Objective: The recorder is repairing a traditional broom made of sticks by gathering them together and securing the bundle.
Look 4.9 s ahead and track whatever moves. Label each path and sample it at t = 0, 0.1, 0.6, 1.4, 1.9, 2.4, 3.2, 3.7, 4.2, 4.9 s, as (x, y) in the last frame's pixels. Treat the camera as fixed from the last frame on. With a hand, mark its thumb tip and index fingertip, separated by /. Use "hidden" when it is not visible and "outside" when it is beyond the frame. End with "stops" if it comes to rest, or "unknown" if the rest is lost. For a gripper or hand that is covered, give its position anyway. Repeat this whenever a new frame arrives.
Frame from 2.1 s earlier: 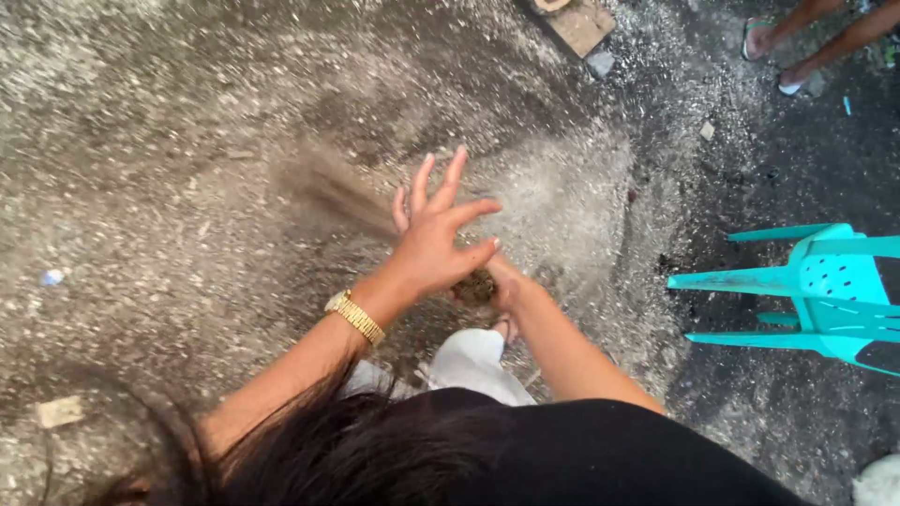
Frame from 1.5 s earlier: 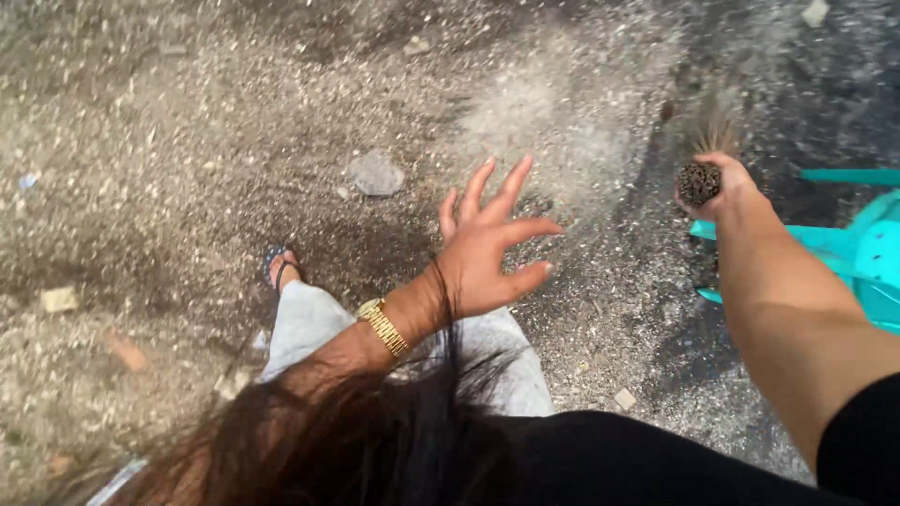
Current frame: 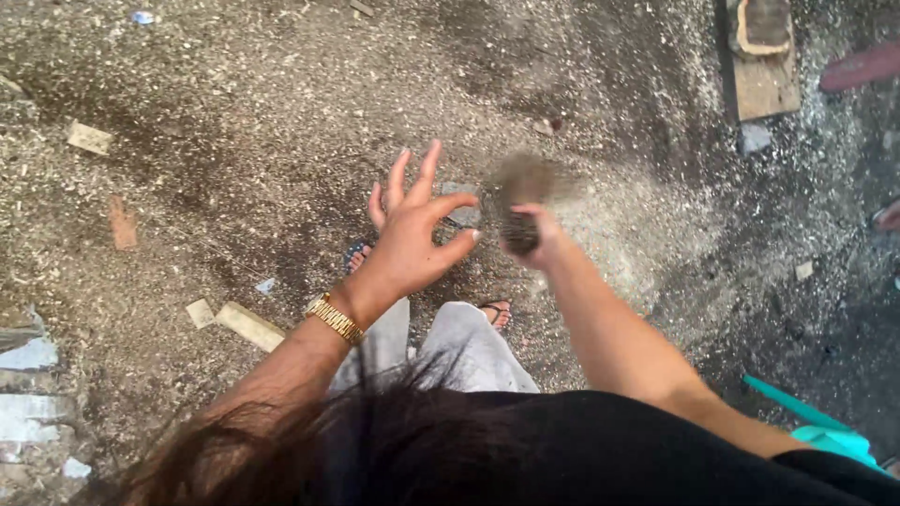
brown stick broom: (525, 208) (444, 179) (509, 147) (615, 123) (555, 57) (492, 77) (269, 24) (245, 74) outside outside
left hand: (476, 243)/(476, 213) (446, 228)/(449, 195) (380, 142)/(381, 104) (554, 46)/(548, 15) (570, 23)/outside (482, 25)/outside outside outside outside outside
right hand: (517, 205)/(510, 211) (441, 186)/(427, 192) (510, 152)/(502, 161) (606, 116)/(594, 132) (593, 72)/(577, 86) (489, 71)/(485, 88) (273, 22)/(283, 37) (230, 54)/(232, 69) outside outside

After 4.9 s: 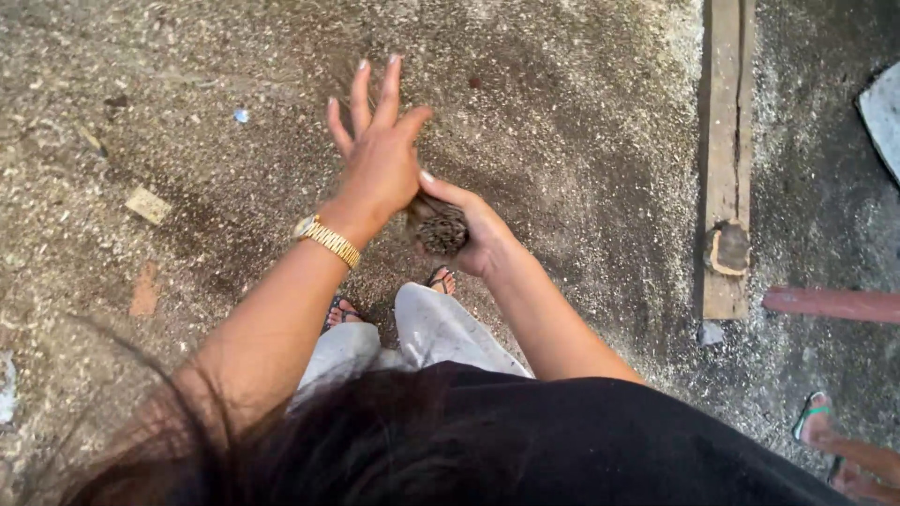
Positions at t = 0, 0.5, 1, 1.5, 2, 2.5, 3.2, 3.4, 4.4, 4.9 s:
brown stick broom: (430, 218) (559, 271) (622, 282) (618, 248) (602, 198) (620, 170) outside outside outside outside
left hand: (409, 157)/(426, 124) (569, 226)/(580, 195) (629, 229)/(642, 200) (640, 225)/(651, 198) (643, 202)/(654, 174) (615, 107)/(621, 79) outside outside outside outside
right hand: (427, 182)/(415, 204) (563, 268)/(553, 271) (622, 294)/(604, 296) (622, 285)/(609, 280) (631, 213)/(612, 216) (624, 149)/(613, 156) outside outside outside outside

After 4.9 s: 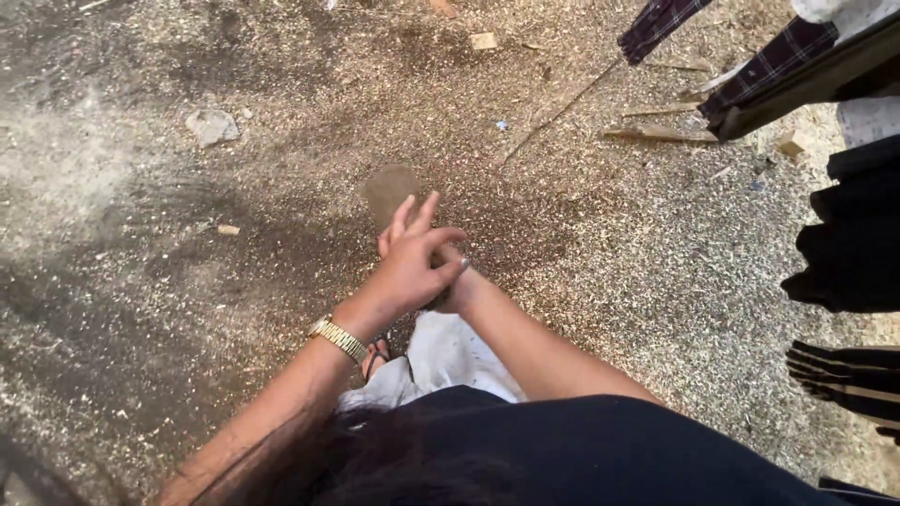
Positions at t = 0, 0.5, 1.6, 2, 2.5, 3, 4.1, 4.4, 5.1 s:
brown stick broom: (397, 204) (573, 248) (697, 218) (653, 255) (665, 191) (545, 130) (604, 73) (520, 21) outside
left hand: (460, 269)/(464, 240) (539, 270)/(532, 245) (658, 252)/(647, 234) (702, 219)/(695, 200) (650, 179)/(642, 160) (599, 94)/(598, 81) (589, 46)/(587, 35) (631, 10)/outside outside
right hand: (421, 232)/(394, 242) (589, 246)/(582, 252) (680, 213)/(669, 220) (676, 249)/(664, 256) (648, 187)/(638, 202) (555, 129)/(544, 125) (608, 66)/(600, 78) (564, 27)/(540, 29) outside

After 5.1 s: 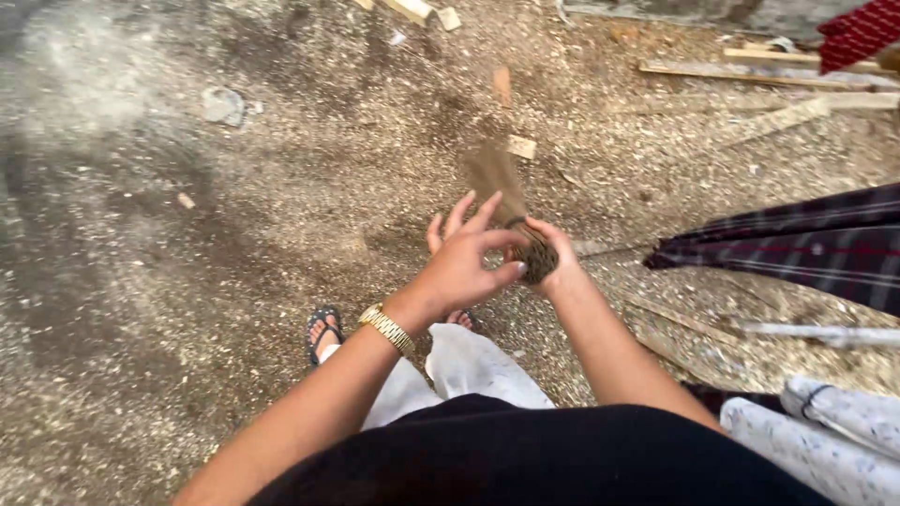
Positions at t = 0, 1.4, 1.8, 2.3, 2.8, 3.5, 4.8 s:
brown stick broom: (512, 219) (548, 211) (475, 283) outside outside outside outside
left hand: (516, 277)/(524, 252) (431, 305)/(425, 279) (359, 462)/(350, 434) outside outside outside outside
right hand: (535, 216)/(518, 225) (560, 198)/(543, 204) (476, 257)/(461, 265) (217, 491)/outside outside outside outside

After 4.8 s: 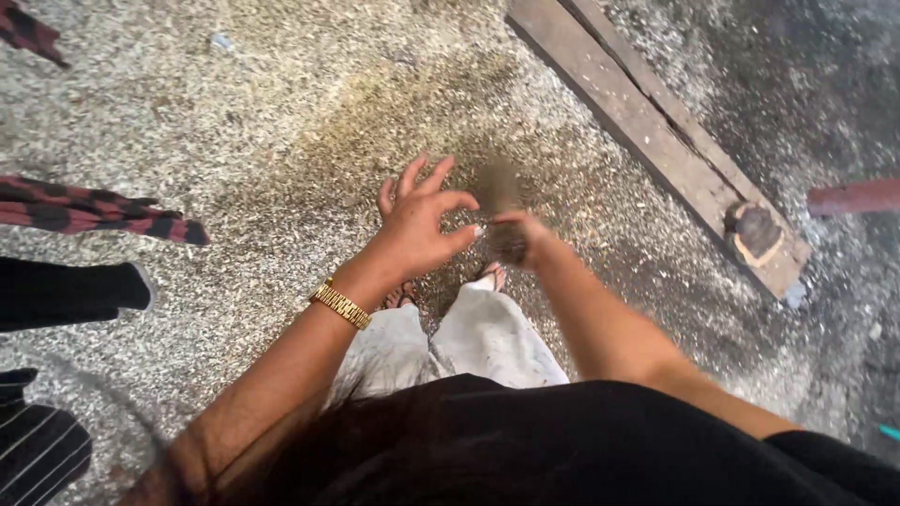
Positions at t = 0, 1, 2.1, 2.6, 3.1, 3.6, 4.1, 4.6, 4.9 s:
brown stick broom: (503, 218) (564, 56) outside outside outside outside outside outside outside
left hand: (476, 236)/(474, 215) (643, 9)/outside outside outside outside outside outside outside outside
right hand: (497, 216)/(497, 227) (551, 62)/(547, 85) outside outside outside outside outside outside outside

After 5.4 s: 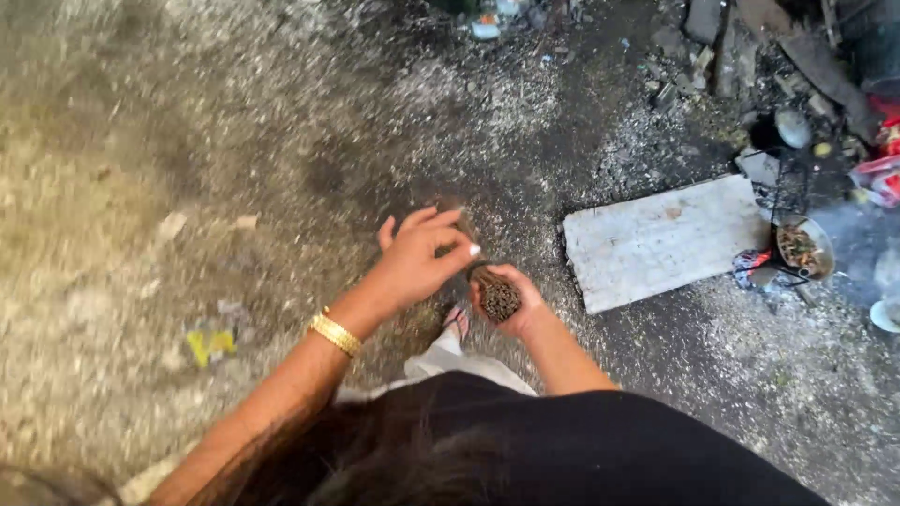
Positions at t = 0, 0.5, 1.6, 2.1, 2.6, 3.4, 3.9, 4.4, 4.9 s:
brown stick broom: (481, 275) (524, 169) (522, 26) (476, 12) (584, 49) outside outside outside outside
left hand: (470, 259)/(468, 257) (539, 134)/(536, 137) outside outside outside outside outside outside outside
right hand: (493, 268)/(479, 276) (543, 171)/(534, 183) (528, 32)/(525, 45) (497, 16)/(494, 28) (585, 59)/(586, 65) outside outside outside outside

